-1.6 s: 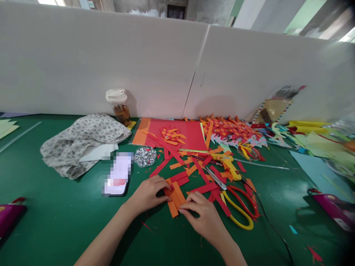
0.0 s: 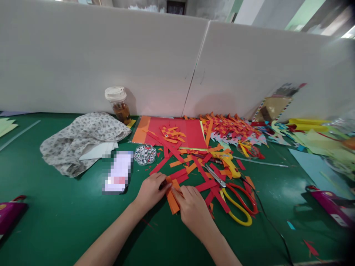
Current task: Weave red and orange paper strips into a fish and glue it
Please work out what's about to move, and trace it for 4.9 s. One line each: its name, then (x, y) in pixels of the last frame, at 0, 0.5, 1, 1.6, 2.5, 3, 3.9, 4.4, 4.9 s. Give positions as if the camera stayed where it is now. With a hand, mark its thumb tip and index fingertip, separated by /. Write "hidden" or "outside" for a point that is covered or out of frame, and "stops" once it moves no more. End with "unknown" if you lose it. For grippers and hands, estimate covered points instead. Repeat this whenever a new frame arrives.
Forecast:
red paper strip: (205, 186) (203, 190) (202, 192) (196, 200) (168, 202) (167, 198) (170, 195) (173, 195) (168, 197)
left hand: (169, 183)/(167, 183) (168, 185)/(169, 170) (169, 185)/(172, 179) (182, 203)/(183, 182) (155, 198)/(148, 208) (155, 193)/(159, 187) (165, 195)/(172, 191) (167, 211)/(173, 194) (163, 202)/(172, 189)
right hand: (183, 200)/(172, 187) (195, 194)/(188, 187) (205, 190)/(205, 186) (201, 189)/(198, 190) (183, 188)/(183, 190) (181, 182)/(181, 185) (181, 207)/(171, 200) (173, 214)/(171, 201) (181, 201)/(171, 193)

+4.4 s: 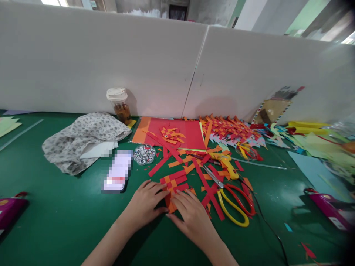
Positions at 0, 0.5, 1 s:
woven orange and red paper piece: (172, 189) (172, 189) (182, 189)
left hand: (164, 209)/(171, 194) (160, 201)/(170, 188) (151, 181)/(157, 168)
right hand: (170, 213)/(169, 200) (179, 200)/(169, 192) (185, 186)/(184, 182)

